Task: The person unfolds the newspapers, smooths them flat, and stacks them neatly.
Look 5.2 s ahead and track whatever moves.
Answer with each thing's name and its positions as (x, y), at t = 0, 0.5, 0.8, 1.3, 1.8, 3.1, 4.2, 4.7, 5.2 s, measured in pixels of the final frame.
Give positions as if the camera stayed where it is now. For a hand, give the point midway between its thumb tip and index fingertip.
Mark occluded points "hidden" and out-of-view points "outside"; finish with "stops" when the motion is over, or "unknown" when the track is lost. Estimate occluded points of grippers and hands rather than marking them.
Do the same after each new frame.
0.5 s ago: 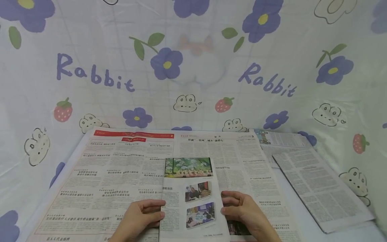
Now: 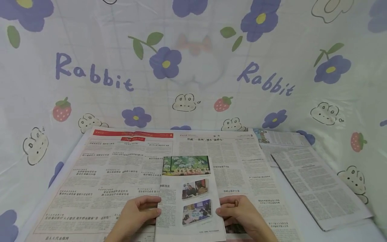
newspaper with green stage photo: (189, 198) (187, 197) (187, 195) (186, 195) (183, 196) stops
left hand: (168, 198) (166, 192) (192, 199) (201, 200) (204, 202) (206, 204) (205, 203) (211, 212) (211, 212)
right hand: (217, 198) (215, 199) (214, 199) (213, 199) (209, 200) (206, 203) stops

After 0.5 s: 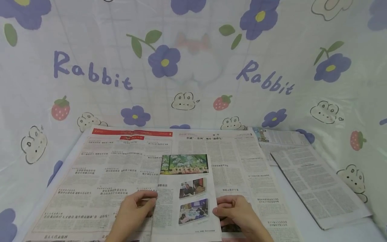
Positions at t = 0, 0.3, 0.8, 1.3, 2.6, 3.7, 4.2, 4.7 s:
left hand: (165, 191) (191, 198) (200, 199) (203, 200) (205, 203) (204, 202) (209, 211) (209, 211)
right hand: (214, 198) (213, 198) (212, 197) (208, 199) (205, 202) stops

